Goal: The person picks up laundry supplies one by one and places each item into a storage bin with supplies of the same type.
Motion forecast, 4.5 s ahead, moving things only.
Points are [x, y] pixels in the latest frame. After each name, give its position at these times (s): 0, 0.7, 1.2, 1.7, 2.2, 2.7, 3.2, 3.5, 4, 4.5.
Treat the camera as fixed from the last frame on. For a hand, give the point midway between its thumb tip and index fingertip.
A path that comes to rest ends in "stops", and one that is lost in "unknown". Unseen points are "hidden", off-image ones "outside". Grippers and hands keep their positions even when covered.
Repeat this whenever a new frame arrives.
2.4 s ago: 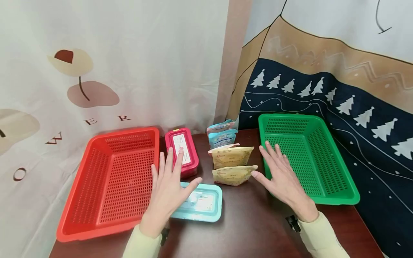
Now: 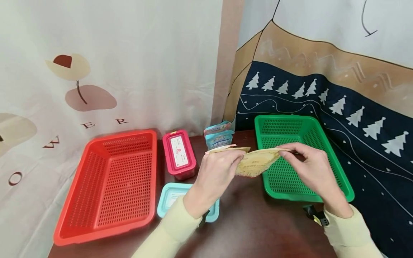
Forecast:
yellow stand-up pouch: [257, 162] [278, 145] [293, 133] [290, 130] [286, 132] [284, 134] [287, 135] [282, 135] stops
left hand: [241, 158] [266, 136] [281, 121] [276, 120] [271, 122] [268, 127] [280, 122] [277, 121] [246, 128] [213, 138]
right hand: [274, 152] [299, 136] [313, 124] [306, 121] [300, 124] [294, 125] [293, 120] [295, 121] [298, 127] [281, 135]

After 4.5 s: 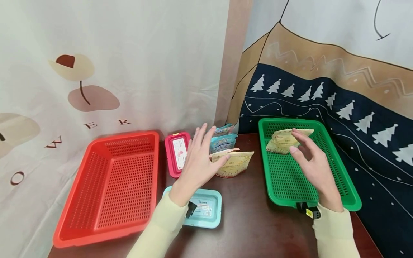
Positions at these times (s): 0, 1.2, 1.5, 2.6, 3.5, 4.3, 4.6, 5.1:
yellow stand-up pouch: [234, 163] [234, 163] [229, 164] [227, 167] [233, 165] [249, 161] [261, 158] [280, 156]
left hand: [216, 142] [210, 153] [212, 156] [211, 157] [216, 152] [234, 145] [244, 143] [264, 139]
right hand: [286, 139] [246, 148] [244, 151] [241, 158] [249, 155] [270, 148] [283, 146] [302, 144]

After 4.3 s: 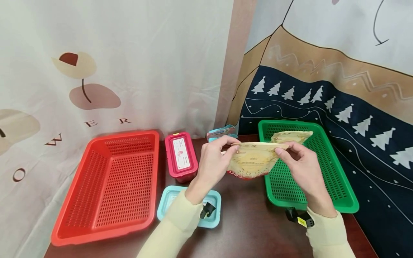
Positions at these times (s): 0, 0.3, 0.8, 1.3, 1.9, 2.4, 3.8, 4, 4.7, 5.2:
yellow stand-up pouch: [252, 160] [263, 158] [282, 156] [301, 153] [302, 151] [295, 151] [293, 151] [292, 152] [288, 152] [288, 152]
left hand: [235, 145] [245, 143] [265, 140] [286, 137] [286, 136] [279, 139] [279, 142] [279, 141] [269, 139] [244, 140]
right hand: [271, 149] [283, 147] [302, 145] [322, 142] [319, 140] [309, 143] [305, 141] [307, 141] [305, 136] [295, 137]

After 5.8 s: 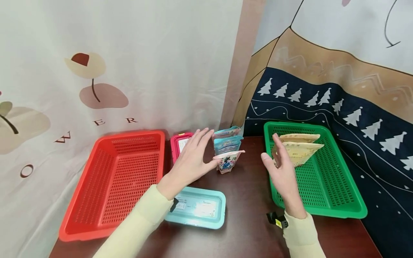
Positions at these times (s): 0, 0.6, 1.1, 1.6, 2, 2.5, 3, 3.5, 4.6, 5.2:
pink floral pouch: [227, 161] [227, 161] [227, 161] [226, 161] [226, 161] [225, 163] [226, 164] [227, 164] [247, 166] [269, 164]
left hand: [211, 146] [210, 156] [215, 158] [215, 156] [215, 156] [215, 156] [214, 156] [214, 154] [236, 153] [261, 148]
right hand: [264, 144] [239, 149] [234, 149] [230, 150] [230, 152] [230, 153] [231, 154] [233, 153] [258, 153] [286, 150]

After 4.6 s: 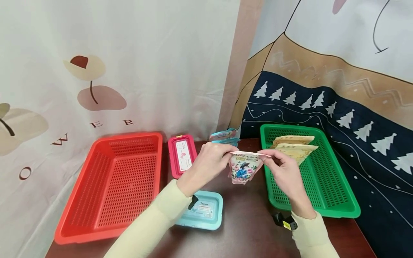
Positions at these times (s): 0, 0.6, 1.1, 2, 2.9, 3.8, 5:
pink floral pouch: [244, 167] [265, 164] [284, 164] [295, 164] [287, 163] [285, 165] [283, 169]
left hand: [233, 154] [257, 149] [276, 147] [289, 150] [279, 151] [276, 155] [274, 157]
right hand: [255, 154] [282, 151] [302, 150] [313, 153] [300, 154] [296, 156] [299, 158]

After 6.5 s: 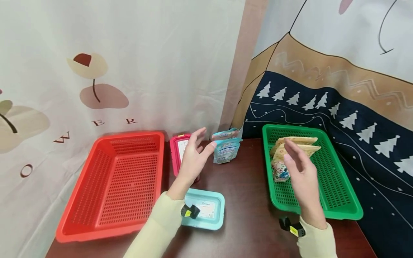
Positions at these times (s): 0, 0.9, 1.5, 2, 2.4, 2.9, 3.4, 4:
light blue pouch: [226, 151] [226, 151] [226, 151] [228, 151] [229, 153] [233, 153] [235, 154] [243, 154]
left hand: [204, 135] [209, 140] [216, 143] [217, 143] [218, 141] [221, 139] [223, 138] [231, 140]
right hand: [281, 146] [240, 136] [230, 139] [230, 141] [232, 141] [237, 141] [240, 140] [250, 141]

